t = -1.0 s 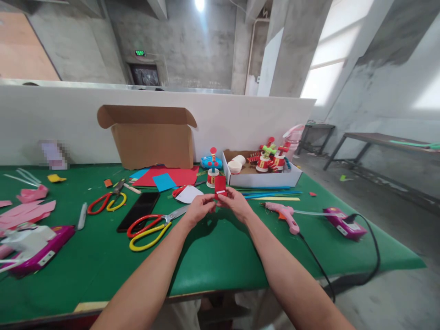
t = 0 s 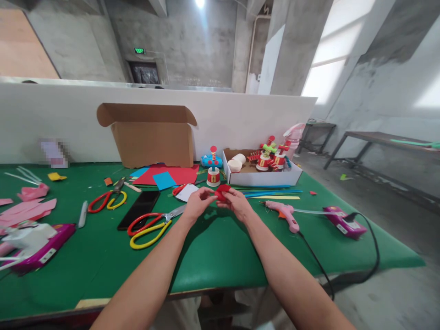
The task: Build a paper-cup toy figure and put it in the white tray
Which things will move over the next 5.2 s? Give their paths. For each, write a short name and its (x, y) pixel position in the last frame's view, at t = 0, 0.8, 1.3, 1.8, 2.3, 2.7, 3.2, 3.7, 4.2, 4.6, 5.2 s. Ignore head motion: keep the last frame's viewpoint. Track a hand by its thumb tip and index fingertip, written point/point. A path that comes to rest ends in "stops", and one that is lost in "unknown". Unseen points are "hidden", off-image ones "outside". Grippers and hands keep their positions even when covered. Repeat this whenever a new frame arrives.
large scissors with red and yellow handles: (157, 225) (157, 225) (157, 225) (157, 225) (157, 225) (157, 225) (157, 225) (162, 223) (170, 224) (192, 226) (199, 224)
left hand: (218, 197)/(215, 194) (222, 202)/(219, 194) (220, 199)/(216, 194) (217, 195)/(214, 191) (220, 199)/(218, 192) (214, 192)/(213, 197) (215, 194)/(212, 203) (149, 231)/(158, 222) (167, 233)/(173, 218) (187, 229)/(192, 224) (194, 226)/(199, 221)
right hand: (219, 192)/(218, 190) (219, 195)/(220, 193) (219, 193)/(221, 192) (216, 196)/(218, 189) (218, 193)/(220, 192) (218, 195)/(218, 195) (220, 196)/(221, 198) (222, 196)/(224, 197) (227, 190)/(229, 193) (225, 192)/(226, 194) (222, 195)/(222, 196)

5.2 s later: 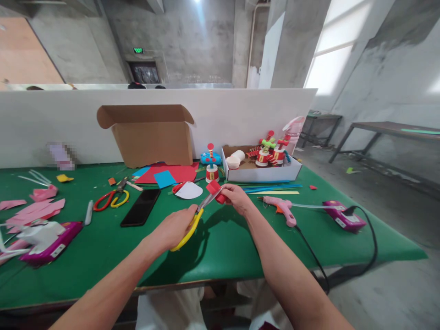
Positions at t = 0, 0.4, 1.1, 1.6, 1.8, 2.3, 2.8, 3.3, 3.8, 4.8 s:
red paper strip: (218, 192) (218, 194) (221, 199) (224, 186) (225, 183) (224, 181) (219, 183) (220, 184) (222, 184) (217, 188)
large scissors with red and yellow handles: (195, 219) (195, 219) (196, 220) (184, 223) (171, 226) (158, 233) stops
left hand: (191, 222)/(197, 217) (191, 222)/(198, 218) (193, 225)/(198, 221) (180, 225)/(185, 218) (168, 229)/(173, 221) (216, 186)/(214, 186) (222, 185)/(219, 187) (220, 185)/(217, 186) (217, 196)/(221, 193) (211, 192)/(210, 187)
right hand: (219, 191)/(219, 193) (218, 192)/(219, 193) (217, 192)/(218, 193) (226, 180)/(225, 182) (227, 178)/(226, 178) (227, 177)/(226, 175) (221, 181)/(222, 180) (224, 180)/(221, 179) (220, 184)/(222, 185) (217, 185)/(216, 189)

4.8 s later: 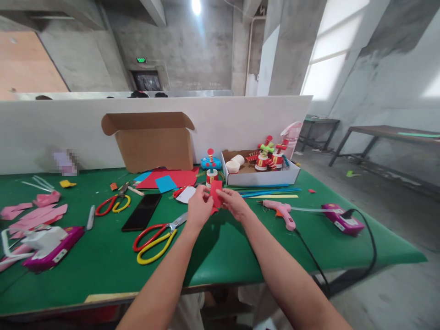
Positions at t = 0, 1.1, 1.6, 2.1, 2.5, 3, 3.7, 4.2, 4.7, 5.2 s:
red paper strip: (217, 192) (229, 184) (239, 177) (235, 179) (236, 179) (235, 179) (235, 179) (232, 181) stops
large scissors with red and yellow handles: (162, 237) (201, 211) (215, 210) stops
left hand: (210, 196)/(210, 191) (196, 219)/(196, 213) (209, 214)/(208, 211) (212, 212)/(210, 209) (213, 212)/(210, 209) (212, 213)/(210, 210) (212, 216)/(211, 212) stops
right hand: (217, 189)/(216, 193) (228, 182)/(228, 183) (238, 176)/(238, 175) (234, 177)/(233, 178) (234, 177)/(234, 178) (233, 178)/(233, 177) (234, 177)/(232, 178) (230, 179)/(229, 181) stops

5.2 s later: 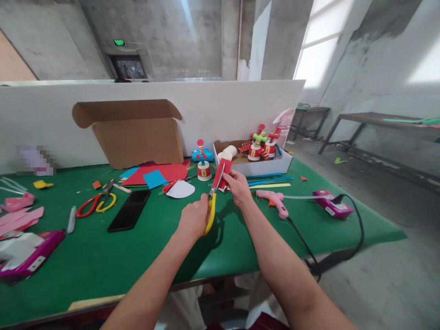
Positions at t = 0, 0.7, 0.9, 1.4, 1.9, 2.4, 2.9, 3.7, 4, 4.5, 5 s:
red paper strip: (223, 173) (220, 176) (220, 176) (221, 179) (240, 167) (237, 169) (242, 167) (214, 176) (212, 182) (214, 180) (216, 176)
large scissors with red and yellow handles: (210, 202) (212, 202) (212, 202) (147, 236) (130, 243) stops
small white paper tube: (223, 188) (223, 188) (223, 188) (223, 188) (223, 188) (223, 188) (227, 182) (209, 189) (207, 188) (211, 187) (213, 185)
left hand: (207, 208)/(207, 205) (208, 206)/(207, 202) (209, 206)/(208, 202) (148, 237)/(140, 240) (170, 208)/(173, 204) (219, 188)/(218, 191) (224, 184)/(223, 188) (211, 188)/(208, 191) (210, 188)/(207, 191) (204, 182)/(203, 186) (209, 192)/(208, 189)
right hand: (221, 172)/(220, 172) (219, 173)/(218, 177) (219, 173)/(218, 177) (220, 174)/(220, 181) (238, 163)/(241, 168) (234, 167)/(236, 171) (239, 166)/(239, 170) (211, 180)/(214, 189) (212, 186)/(208, 186) (212, 187)/(209, 185) (213, 185)/(218, 184)

